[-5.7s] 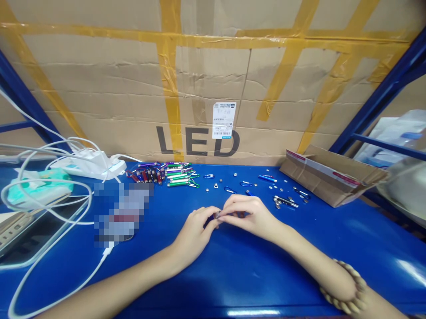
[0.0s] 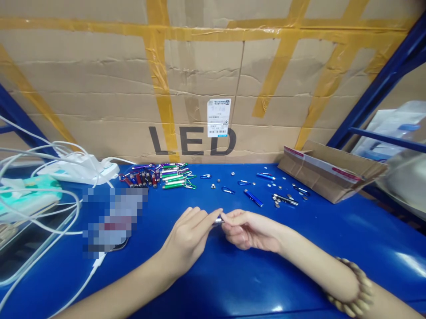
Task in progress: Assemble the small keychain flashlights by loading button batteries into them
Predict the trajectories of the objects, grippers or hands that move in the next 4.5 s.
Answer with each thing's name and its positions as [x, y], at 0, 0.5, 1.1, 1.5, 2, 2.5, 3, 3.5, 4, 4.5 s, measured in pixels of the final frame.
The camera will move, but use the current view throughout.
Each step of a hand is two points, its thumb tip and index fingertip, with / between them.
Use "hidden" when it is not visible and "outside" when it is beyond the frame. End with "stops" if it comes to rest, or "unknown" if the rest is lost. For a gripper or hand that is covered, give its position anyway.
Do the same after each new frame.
blue flashlight body: [214, 222] [212, 217] [209, 222] [217, 224] [211, 216] [210, 211] [206, 218] [200, 213] [201, 211] [206, 214]
small metal end cap: [220, 218] [221, 216] [219, 220] [221, 224] [221, 213] [228, 191] hidden hidden hidden hidden
small metal end cap: [213, 186] [213, 186] [213, 186] [213, 186] [213, 186] [213, 186] [213, 186] [209, 188] [204, 185] [212, 190]
left hand: [211, 221]/[222, 212] [215, 218]/[223, 214] [216, 221]/[214, 226] [214, 223]/[212, 236] [216, 216]/[222, 212] [215, 213]/[218, 212] [215, 215]/[215, 215] [204, 210]/[202, 210] [208, 208]/[205, 208] [210, 213]/[208, 213]
right hand: [221, 218]/[230, 228] [218, 209]/[223, 227] [220, 216]/[229, 235] [217, 211]/[228, 234] [221, 206]/[227, 231] [230, 192]/[235, 208] [219, 193]/[215, 184] [209, 190]/[208, 189] [204, 197]/[201, 185] [212, 194]/[206, 188]

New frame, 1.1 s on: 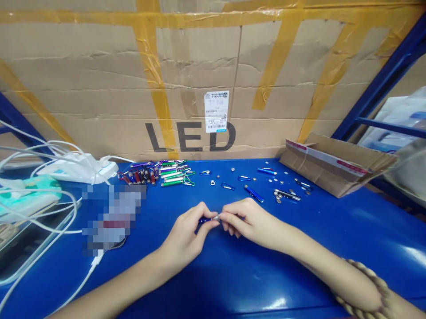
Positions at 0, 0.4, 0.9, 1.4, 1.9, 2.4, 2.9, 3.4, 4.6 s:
blue flashlight body: [206, 220] [215, 222] [208, 214] [208, 209] [204, 215] [196, 211] [198, 208] [203, 212] [198, 214]
small metal end cap: [218, 217] [220, 221] [220, 211] [227, 187] hidden hidden hidden hidden [225, 190]
small metal end cap: [212, 183] [212, 183] [212, 183] [212, 183] [212, 183] [209, 185] [203, 182] [211, 186] [212, 207]
left hand: [214, 218]/[212, 223] [212, 221]/[211, 233] [214, 214]/[220, 209] [213, 210]/[216, 210] [212, 213]/[213, 212] [201, 207]/[199, 207] [205, 205]/[202, 205] [208, 210]/[205, 210] [210, 211]/[208, 214]
right hand: [218, 214]/[228, 233] [214, 209]/[226, 232] [218, 204]/[225, 229] [228, 188]/[234, 205] [218, 189]/[214, 180] [208, 187]/[207, 185] [203, 194]/[199, 182] [211, 191]/[205, 185] [211, 204]/[211, 209]

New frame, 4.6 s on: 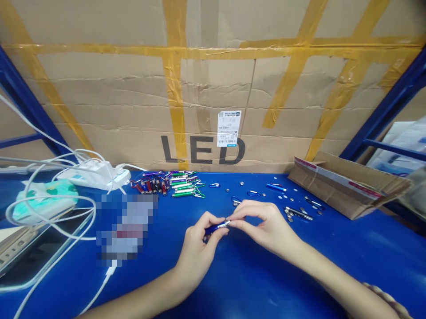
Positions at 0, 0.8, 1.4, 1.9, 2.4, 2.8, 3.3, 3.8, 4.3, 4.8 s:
blue flashlight body: [214, 229] [207, 215] [202, 209] [206, 214] [206, 217] [209, 224] [212, 222] [214, 220] [224, 230] [220, 225]
small metal end cap: [228, 222] hidden hidden hidden hidden [221, 209] [226, 208] [222, 214] [229, 229] [228, 222]
left hand: [226, 226]/[223, 229] [214, 212]/[214, 208] [209, 206]/[207, 200] [212, 212]/[214, 205] [211, 214]/[217, 203] [217, 217]/[222, 214] [222, 219]/[226, 208] [219, 219]/[228, 210] [221, 230]/[239, 218] [224, 226]/[234, 213]
right hand: [229, 220]/[228, 225] [226, 217]/[225, 221] outside outside [201, 312]/outside [223, 201]/[222, 201] [227, 206]/[226, 211] [222, 214]/[225, 216] [226, 230]/[233, 245] [226, 221]/[234, 238]

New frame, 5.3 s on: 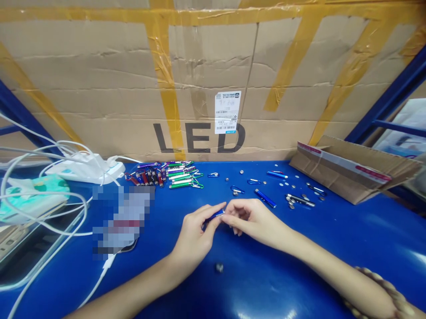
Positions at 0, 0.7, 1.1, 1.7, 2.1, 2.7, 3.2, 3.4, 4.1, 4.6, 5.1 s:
blue flashlight body: [214, 216] [203, 207] [200, 205] [212, 210] [215, 217] [211, 212] [211, 216] [213, 215] [222, 222] [224, 223] [218, 217]
small metal end cap: [219, 268] outside [221, 229] [228, 214] [226, 212] [224, 213] [225, 205] [224, 209] [227, 216] [228, 222] [227, 213]
left hand: [221, 214]/[227, 204] [212, 201]/[216, 195] [210, 200]/[214, 193] [220, 211]/[217, 207] [223, 209]/[219, 204] [221, 208]/[226, 200] [222, 211]/[229, 208] [224, 214]/[230, 207] [225, 222]/[234, 215] [218, 222]/[233, 212] [222, 217]/[230, 211]
right hand: [220, 215]/[227, 222] outside [226, 234]/[219, 231] [231, 220]/[225, 218] [228, 213]/[227, 215] [223, 214]/[227, 211] [227, 203]/[228, 203] [225, 208]/[226, 209] [231, 218]/[232, 227] [220, 220]/[231, 236] [225, 204]/[231, 228]

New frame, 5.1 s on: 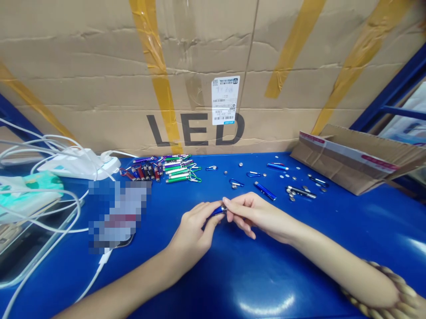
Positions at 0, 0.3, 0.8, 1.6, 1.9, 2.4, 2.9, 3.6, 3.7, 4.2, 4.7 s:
blue flashlight body: [216, 212] [215, 214] [214, 217] [220, 220] [216, 214] [218, 221] [213, 214] [219, 220] [219, 218] [212, 211] [203, 206]
small metal end cap: [224, 208] [224, 211] [224, 215] [225, 219] [223, 213] [225, 220] [224, 212] [228, 219] [228, 217] [229, 217] [228, 213]
left hand: [219, 212]/[228, 206] [220, 215]/[227, 208] [224, 217]/[225, 219] [215, 217]/[218, 226] [215, 212]/[219, 218] [216, 220]/[221, 226] [220, 213]/[226, 210] [225, 223]/[229, 213] [223, 219]/[226, 200] [216, 210]/[217, 195] [214, 199]/[216, 201]
right hand: [222, 198]/[229, 223] [223, 205]/[228, 223] [226, 212]/[228, 216] [216, 217]/[229, 232] [220, 200]/[227, 223] [221, 211]/[226, 230] [223, 210]/[231, 221] [221, 222]/[237, 237] [224, 219]/[236, 235] [224, 202]/[232, 215] [225, 217]/[222, 212]

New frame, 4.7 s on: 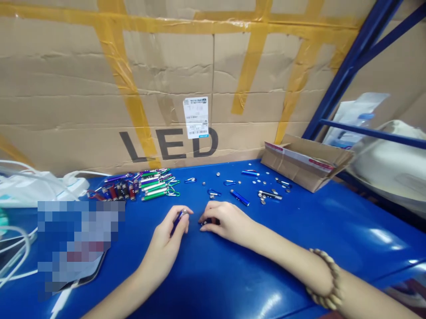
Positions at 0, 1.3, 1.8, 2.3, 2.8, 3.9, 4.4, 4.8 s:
blue flashlight body: [178, 222] [194, 244] [190, 240] [182, 228] [185, 228] [181, 229] [182, 231] [177, 226]
small metal end cap: [202, 225] [200, 202] [200, 202] hidden hidden hidden hidden hidden
small metal end cap: [194, 180] [186, 182] [193, 184] [192, 214] [192, 224] hidden hidden [190, 224]
left hand: [188, 213]/[192, 215] [203, 239]/[207, 245] [197, 233]/[202, 239] [189, 221]/[190, 232] [194, 222]/[197, 235] [193, 217]/[190, 234] [196, 222]/[188, 238] [189, 216]/[185, 232]
right hand: [201, 229]/[199, 224] [189, 182]/[186, 179] [195, 185]/[192, 182] [191, 208]/[186, 210] [189, 228]/[187, 222] [192, 229]/[187, 228] [187, 232]/[198, 237] [185, 228]/[190, 229]

